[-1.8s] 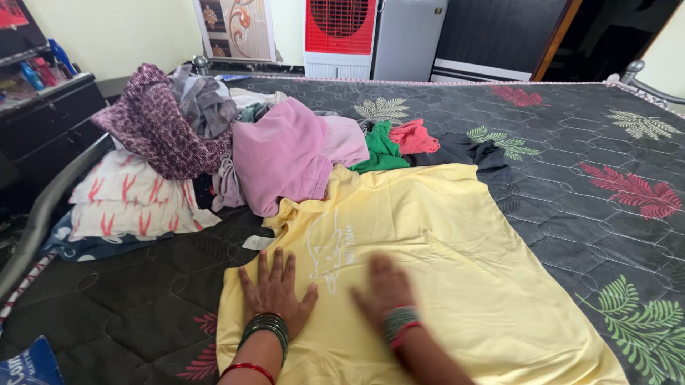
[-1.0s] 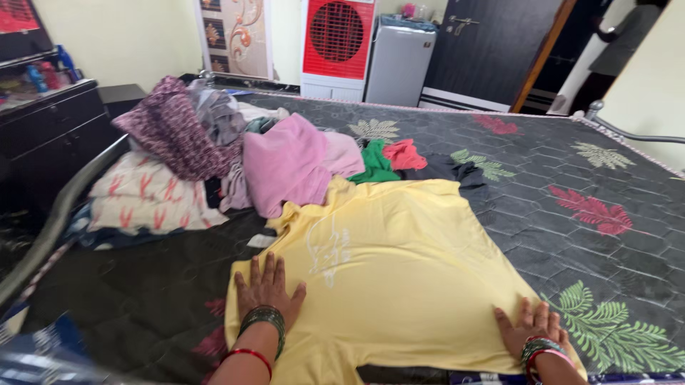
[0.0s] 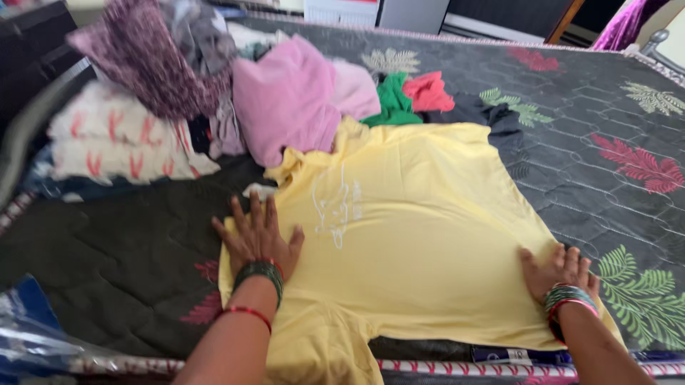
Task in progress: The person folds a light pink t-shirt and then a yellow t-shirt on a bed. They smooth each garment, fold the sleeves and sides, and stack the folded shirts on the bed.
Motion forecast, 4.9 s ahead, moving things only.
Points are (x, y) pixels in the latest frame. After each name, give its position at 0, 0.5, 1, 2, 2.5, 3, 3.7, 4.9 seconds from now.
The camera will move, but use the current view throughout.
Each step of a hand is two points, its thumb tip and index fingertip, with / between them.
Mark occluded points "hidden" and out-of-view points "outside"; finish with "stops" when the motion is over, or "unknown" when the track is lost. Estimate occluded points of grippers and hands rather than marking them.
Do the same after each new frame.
yellow t-shirt: (401, 235) (401, 235) (401, 235) (401, 235) (401, 235) (401, 235) (395, 267) (417, 261)
left hand: (298, 228)/(269, 192) (299, 230)/(290, 200) (297, 231)/(286, 198) (327, 227)/(297, 202) (325, 275)/(284, 244) (235, 323)/(183, 297) (223, 299)/(227, 299) (260, 286)/(263, 251)
right hand: (522, 251)/(565, 243) (310, 237)/(323, 206) (508, 247)/(537, 236) (497, 250)/(528, 234) (502, 248)/(533, 230) (525, 294)/(592, 292) (588, 347)/(587, 337) (476, 279)/(479, 253)

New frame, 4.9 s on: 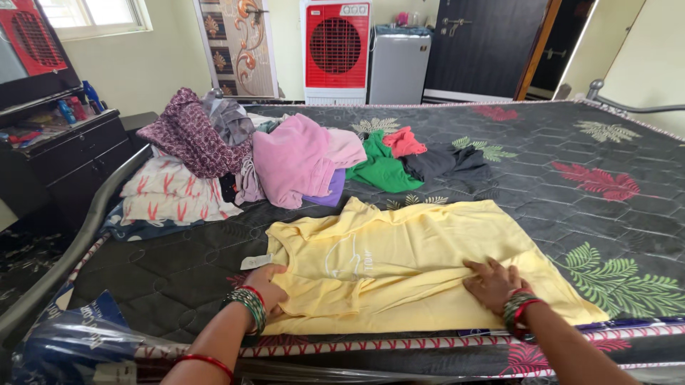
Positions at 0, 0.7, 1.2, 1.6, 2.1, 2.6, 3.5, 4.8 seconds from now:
left hand: (285, 298)/(285, 271) (329, 263)/(323, 244) (319, 255)/(303, 228) (318, 253)/(310, 231) (331, 256)/(332, 250) (331, 259)/(335, 249) (328, 255)/(327, 253) (329, 273)/(326, 252)
right hand: (464, 278)/(465, 259) (453, 255)/(463, 236) (389, 229)/(402, 213) (365, 216)/(374, 204) (359, 212)/(372, 194) (349, 218)/(368, 190) (361, 243)/(367, 228) (364, 250)/(368, 235)

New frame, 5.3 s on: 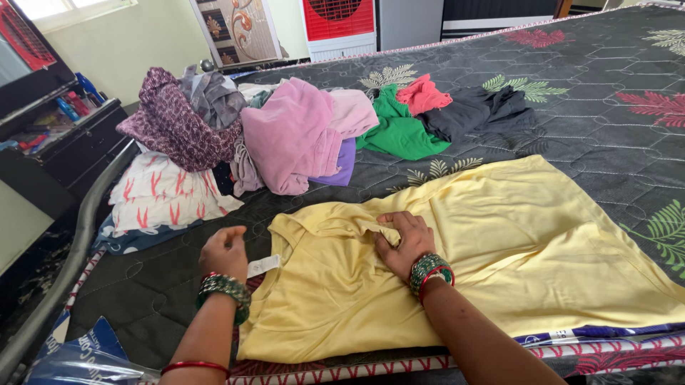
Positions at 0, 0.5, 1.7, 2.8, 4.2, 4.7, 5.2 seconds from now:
yellow t-shirt: (455, 262) (445, 264) (449, 254) (454, 259) (449, 278) (470, 285) (472, 283)
left hand: (239, 238)/(240, 230) (369, 266)/(356, 255) (324, 199)/(325, 167) (352, 212)/(355, 209) (292, 203)/(298, 196) (314, 244)/(318, 232) (335, 240)/(329, 233)
right hand: (381, 239)/(384, 223) (380, 220)/(392, 216) (354, 250)/(364, 210) (389, 208)/(384, 208) (382, 232)/(385, 225) (385, 332)/(379, 305) (364, 334)/(379, 308)

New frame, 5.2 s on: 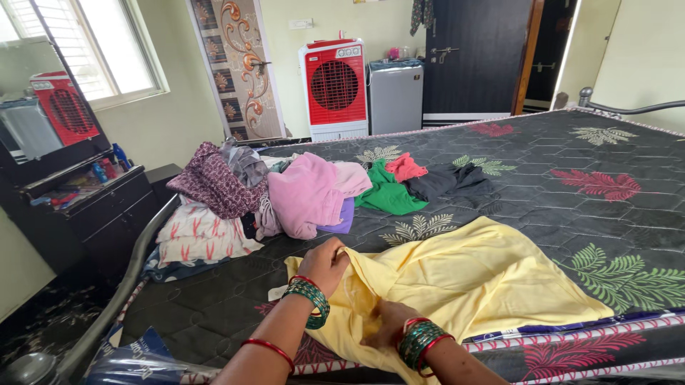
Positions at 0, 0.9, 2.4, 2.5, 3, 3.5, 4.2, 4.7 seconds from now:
yellow t-shirt: (444, 287) (450, 298) (450, 275) (450, 266) (448, 139) (426, 126) outside (406, 259)
left hand: (346, 254)/(341, 250) (355, 245)/(356, 248) (346, 309)/(346, 311) (341, 297)/(345, 294) (290, 96)/(290, 65) outside (570, 63)/(520, 58) (304, 284)/(317, 271)
right hand: (366, 339)/(377, 321) (371, 292)/(363, 285) (456, 167)/(453, 154) (477, 150)/(475, 138) outside outside outside (342, 137)/(336, 137)

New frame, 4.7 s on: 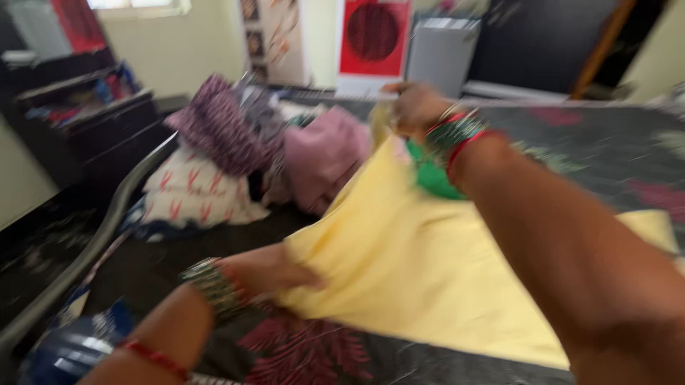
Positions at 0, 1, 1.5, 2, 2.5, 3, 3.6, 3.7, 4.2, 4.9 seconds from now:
yellow t-shirt: (449, 267) (404, 300) (407, 313) (414, 318) (410, 317) (404, 313) (399, 312) (397, 314) (401, 302) (402, 299)
left hand: (321, 282)/(337, 263) (233, 318)/(223, 314) (392, 286)/(390, 263) (390, 273)/(393, 266) (391, 276)/(392, 265) (393, 253)/(391, 238) (377, 253)/(373, 230) (355, 239)/(349, 223) (314, 215)/(291, 206) (344, 231)/(344, 213)
right hand: (392, 96)/(383, 94) (579, 322)/(601, 323) (528, 283)/(523, 266) (555, 338)/(547, 320) (549, 318)/(562, 301) (537, 254)/(547, 248) (457, 270)/(481, 243) (458, 263)/(487, 242) (461, 263)/(479, 246) (463, 262)/(478, 246)

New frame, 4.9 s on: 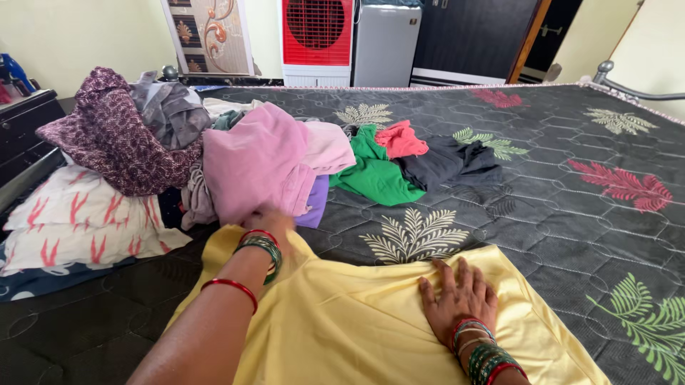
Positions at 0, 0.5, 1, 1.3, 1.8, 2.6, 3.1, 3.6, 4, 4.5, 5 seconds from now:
yellow t-shirt: (359, 329) (366, 336) (357, 328) (366, 327) (374, 317) (354, 323) (352, 342) (349, 350) (344, 343) (339, 352) (343, 343)
left hand: (285, 255)/(285, 232) (297, 282)/(283, 250) (268, 278)/(241, 251) (266, 267)/(249, 240) (353, 252)/(341, 256) (347, 250)/(336, 253) (361, 284)/(352, 260) (283, 329)/(264, 289) (274, 325)/(249, 286) stops
right hand: (422, 281)/(438, 259) (436, 273)/(459, 258) (502, 248)/(516, 253) (502, 241)/(515, 242) (518, 231)/(521, 236) (498, 232)/(516, 239) (482, 253)/(471, 237) (437, 325)/(467, 296) (571, 327)/(593, 336) (587, 351)/(600, 350) (517, 279)/(532, 286)

